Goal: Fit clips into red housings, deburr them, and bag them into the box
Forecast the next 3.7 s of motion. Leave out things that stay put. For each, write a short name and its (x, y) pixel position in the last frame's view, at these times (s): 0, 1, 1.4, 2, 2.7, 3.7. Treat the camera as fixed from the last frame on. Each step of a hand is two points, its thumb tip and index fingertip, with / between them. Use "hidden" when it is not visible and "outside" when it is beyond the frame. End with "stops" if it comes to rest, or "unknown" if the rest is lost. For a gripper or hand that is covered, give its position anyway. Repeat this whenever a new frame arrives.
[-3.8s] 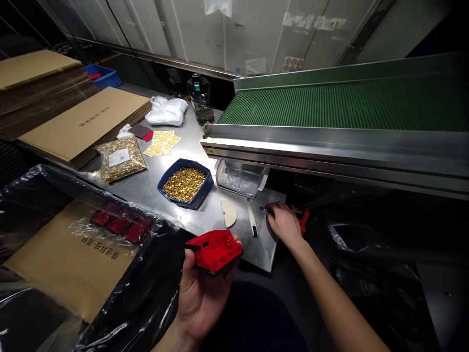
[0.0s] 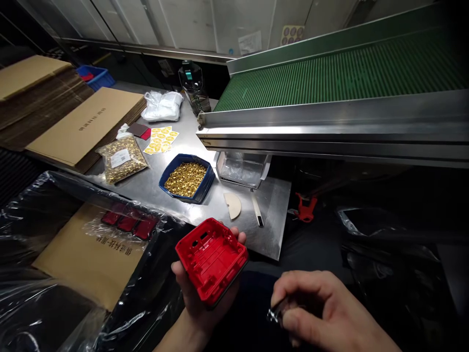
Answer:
red plastic housing with black rim: (212, 260) (244, 299) (244, 301) (245, 304) (254, 307) (267, 337)
metal nail clipper: hidden (275, 259) (273, 260) (271, 262) (296, 271) (271, 324)
left hand: (172, 258)/(216, 225) outside/(233, 258) outside/(235, 259) outside/(234, 258) outside/(239, 254) outside/(282, 298)

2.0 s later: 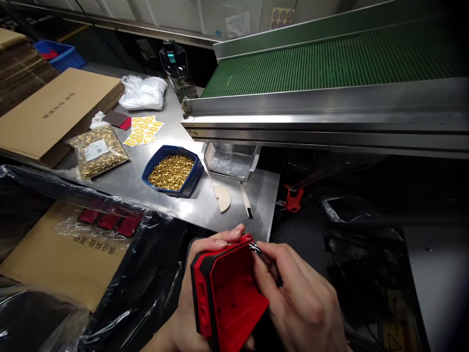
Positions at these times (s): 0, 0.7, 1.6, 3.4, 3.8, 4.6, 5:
red plastic housing with black rim: (230, 293) (240, 295) (254, 322) (258, 331) (247, 310) (250, 309) (235, 288)
metal nail clipper: (257, 250) (283, 257) (259, 305) (281, 284) (269, 294) (244, 317) (290, 236)
left hand: outside/(219, 250) (238, 351)/(225, 245) outside/(268, 283) (249, 351)/(268, 284) outside/(254, 277) outside/(257, 274) (224, 290)/(239, 253)
right hand: (260, 265)/(254, 254) (262, 264)/(251, 258) (264, 322)/(258, 308) (285, 294)/(283, 283) unknown

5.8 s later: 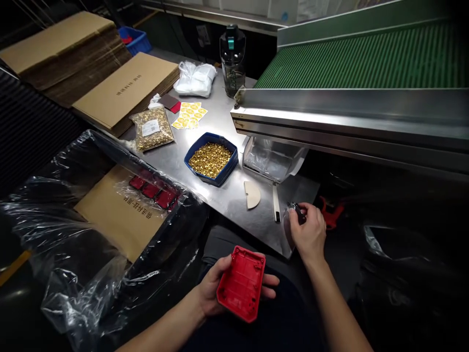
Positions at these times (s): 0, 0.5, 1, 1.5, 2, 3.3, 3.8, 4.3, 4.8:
red plastic housing with black rim: (241, 284) (253, 262) (259, 278) (236, 264) (225, 252) (249, 301) (250, 307) (254, 309) (249, 311)
beige half-round pad: (252, 195) (252, 195) (252, 195) (252, 195) (264, 224) hidden (278, 347) (262, 338) (267, 341)
left hand: (231, 257)/(265, 259) (271, 298)/(252, 234) (249, 256)/(258, 243) (220, 238)/(244, 233) (199, 232)/(232, 228) (245, 257)/(258, 265) (251, 254)/(268, 275) (255, 255)/(275, 282) (254, 257)/(273, 285)
right hand: (292, 211)/(297, 206) (292, 243)/(287, 243) (279, 281)/(263, 269) (260, 213)/(259, 209) (254, 216)/(255, 215) unknown

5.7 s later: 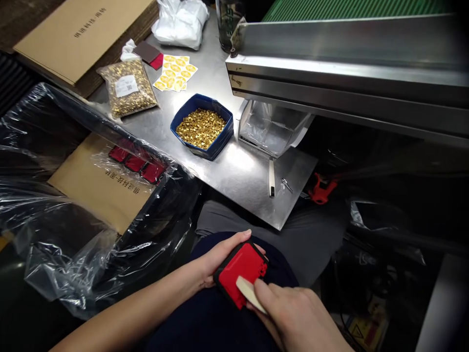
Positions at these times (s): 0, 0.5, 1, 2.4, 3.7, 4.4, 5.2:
red plastic housing with black rim: (241, 274) (238, 273) (238, 271) (240, 273) (232, 269) (219, 247) (201, 238)
beige half-round pad: (251, 294) (259, 288) (256, 277) (247, 276) (269, 212) (238, 156) (238, 156)
orange air blow gun: (322, 190) (322, 190) (322, 190) (322, 190) (322, 190) (322, 190) (308, 265)
left hand: (247, 228)/(263, 251) (245, 230)/(261, 251) (243, 229)/(261, 249) (244, 232)/(260, 249) (234, 226)/(252, 239) (213, 216)/(232, 224) (194, 218)/(212, 213)
right hand: (252, 295)/(255, 297) (255, 294)/(256, 298) (257, 292)/(260, 295) (256, 292)/(258, 294) (267, 215)/(265, 217) (315, 215)/(314, 209) (327, 241)/(306, 231)

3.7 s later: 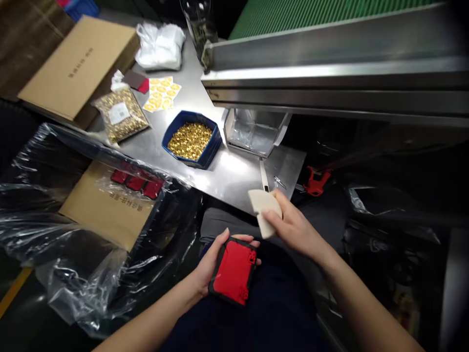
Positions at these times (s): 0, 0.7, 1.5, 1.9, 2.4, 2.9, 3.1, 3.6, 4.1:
red plastic housing with black rim: (234, 271) (221, 251) (203, 243) (201, 250) (207, 245) (197, 244) (221, 237) (245, 208) (246, 203)
beige half-round pad: (265, 211) (232, 162) stops
orange air blow gun: (317, 181) (317, 181) (312, 259) (263, 266) (267, 232) (287, 273) (330, 236) (319, 179) (314, 182)
left hand: (231, 229)/(251, 240) (212, 222)/(231, 227) (195, 226)/(212, 219) (196, 235)/(209, 225) (209, 271)/(212, 219) (192, 222)/(205, 216) (217, 218)/(230, 218) (251, 192)/(249, 195) (251, 188)/(249, 189)
right hand: (259, 214)/(259, 216) (311, 209)/(310, 203) (328, 233)/(306, 225) (293, 269)/(287, 269) (282, 236)/(289, 240) (323, 282)/(307, 281) (350, 241)/(321, 230) (318, 180)/(321, 174) (316, 185)/(319, 178)

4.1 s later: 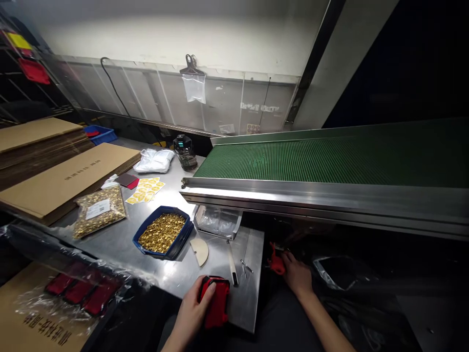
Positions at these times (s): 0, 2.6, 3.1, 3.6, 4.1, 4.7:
small clear plastic bag: hidden hidden hidden (228, 224) (219, 250) (211, 267)
left hand: (216, 283)/(216, 282) (226, 221)/(224, 216) (229, 220)/(226, 216) (232, 223)/(230, 223) (218, 247)/(216, 252) (202, 252)/(201, 252)

